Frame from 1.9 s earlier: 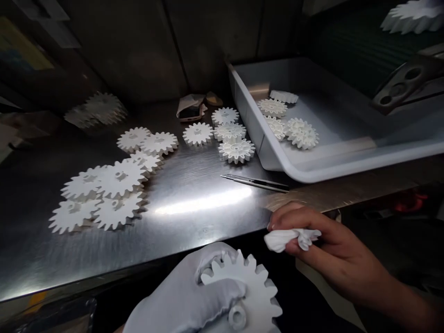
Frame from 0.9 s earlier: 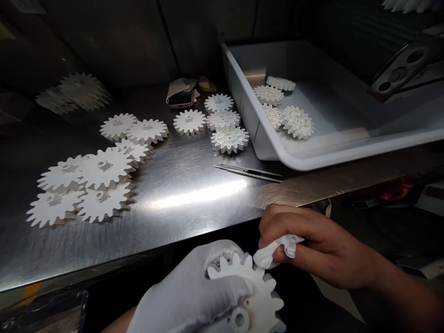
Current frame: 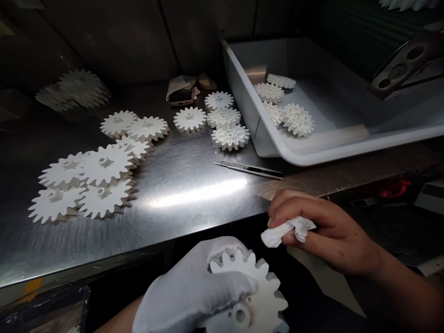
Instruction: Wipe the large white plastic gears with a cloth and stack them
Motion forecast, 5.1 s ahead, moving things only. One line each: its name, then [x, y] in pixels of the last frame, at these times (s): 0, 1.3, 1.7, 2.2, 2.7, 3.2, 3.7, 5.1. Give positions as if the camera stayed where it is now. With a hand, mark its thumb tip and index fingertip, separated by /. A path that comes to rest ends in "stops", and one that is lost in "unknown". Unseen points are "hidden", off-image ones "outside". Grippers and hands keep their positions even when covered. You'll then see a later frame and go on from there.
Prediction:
large white plastic gear: [244, 303] [254, 305] [254, 307] [259, 310] [260, 311] [223, 297] [219, 303] [223, 272]
crumpled white cloth: [287, 231] [287, 255] [284, 233] [278, 242] [285, 240] [285, 222] [274, 273] [283, 221]
left hand: [258, 282]/[247, 276] [281, 298]/[266, 291] [278, 297]/[263, 292] [282, 299]/[262, 294] [286, 297]/[271, 292] [230, 278]/[221, 277] [229, 283]/[220, 278] [222, 254]/[226, 236]
right hand: [280, 236]/[270, 232] [288, 259]/[267, 262] [280, 242]/[271, 237] [277, 244]/[269, 249] [281, 252]/[268, 249] [281, 227]/[271, 221] [275, 268]/[257, 267] [273, 233]/[264, 226]

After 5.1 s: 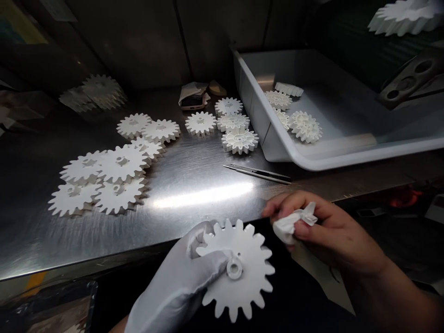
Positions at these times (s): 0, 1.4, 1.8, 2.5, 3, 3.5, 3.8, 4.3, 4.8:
large white plastic gear: [235, 268] [224, 294] [220, 275] [238, 304] [247, 311] [253, 316] [260, 325] [251, 305] [233, 278]
crumpled white cloth: [294, 222] [285, 254] [282, 234] [289, 242] [288, 287] [281, 235] [269, 250] [269, 244] [298, 234]
left hand: [235, 251]/[236, 235] [234, 261]/[233, 265] [224, 242]/[225, 239] [247, 278]/[239, 274] [270, 286]/[231, 288] [266, 297]/[253, 283] [279, 303]/[258, 289] [257, 280]/[244, 277] [238, 251]/[241, 241]
right hand: [283, 233]/[275, 226] [277, 262]/[264, 251] [273, 241]/[267, 236] [281, 249]/[277, 236] [291, 294]/[262, 283] [274, 243]/[265, 244] [266, 256]/[261, 262] [266, 246]/[260, 250] [290, 240]/[284, 230]

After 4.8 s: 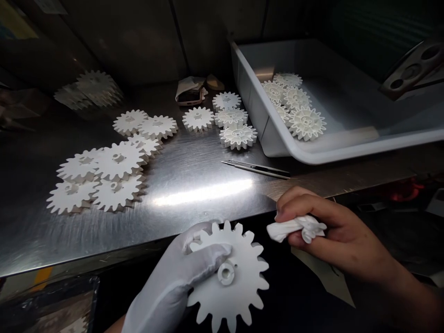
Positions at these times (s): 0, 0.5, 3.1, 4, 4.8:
large white plastic gear: [228, 273] [221, 254] [115, 133] stops
large white plastic gear: [198, 117] [198, 117] [221, 227] [230, 279] [244, 299]
crumpled white cloth: [296, 228] [292, 246] [278, 225] [281, 246] [287, 253]
left hand: [235, 247]/[238, 236] [222, 223]/[220, 240] [234, 268]/[243, 197] [241, 255]/[236, 266] [262, 283]/[245, 281]
right hand: [288, 235]/[281, 225] [285, 249]/[274, 234] [273, 225]/[265, 223] [284, 254]/[267, 237] [285, 267]/[269, 254]

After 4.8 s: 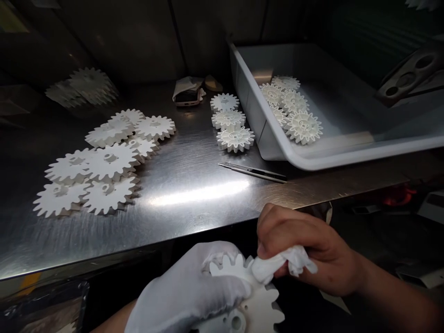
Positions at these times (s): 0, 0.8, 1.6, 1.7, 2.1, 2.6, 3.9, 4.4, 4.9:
large white plastic gear: [238, 310] [235, 316] [243, 317] [245, 318] [243, 324] [256, 322] [251, 317] [260, 319] [255, 326]
crumpled white cloth: [282, 264] [283, 264] [286, 236] [284, 252] [295, 265] [293, 257] [286, 255] [285, 260] [288, 257]
left hand: [257, 293]/[239, 290] [253, 288]/[236, 289] [257, 297]/[244, 295] [263, 299]/[248, 294] [268, 309]/[246, 303] [284, 308]/[253, 301] [278, 304]/[251, 295] [286, 313]/[266, 309] [282, 314]/[249, 306]
right hand: [280, 278]/[264, 264] [278, 274]/[269, 270] [278, 242]/[271, 241] [276, 255]/[269, 250] [289, 276]/[277, 271] [289, 272]/[294, 275] [284, 266]/[275, 259] [285, 259]/[267, 269] [284, 262]/[275, 259]

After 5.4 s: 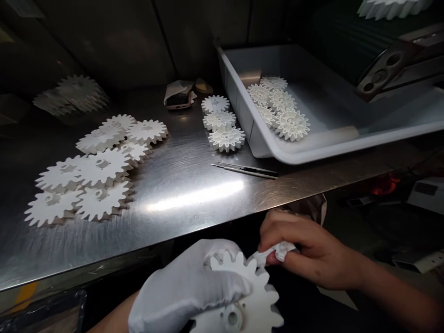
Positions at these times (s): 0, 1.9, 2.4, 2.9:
large white plastic gear: [234, 307] hidden [205, 304] hidden
crumpled white cloth: [273, 253] [256, 233] [256, 243] [250, 280]
right hand: [274, 258]/[263, 261] [259, 233]/[253, 236] [251, 249]/[236, 240] [256, 273]/[227, 280]

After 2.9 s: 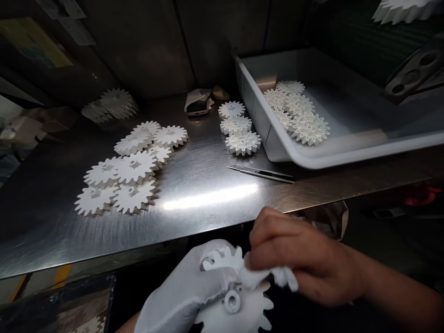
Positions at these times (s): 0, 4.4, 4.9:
crumpled white cloth: [269, 276] [288, 231] [283, 239]
right hand: [275, 270]/[248, 273] [286, 238]/[279, 230] [288, 243]/[281, 246]

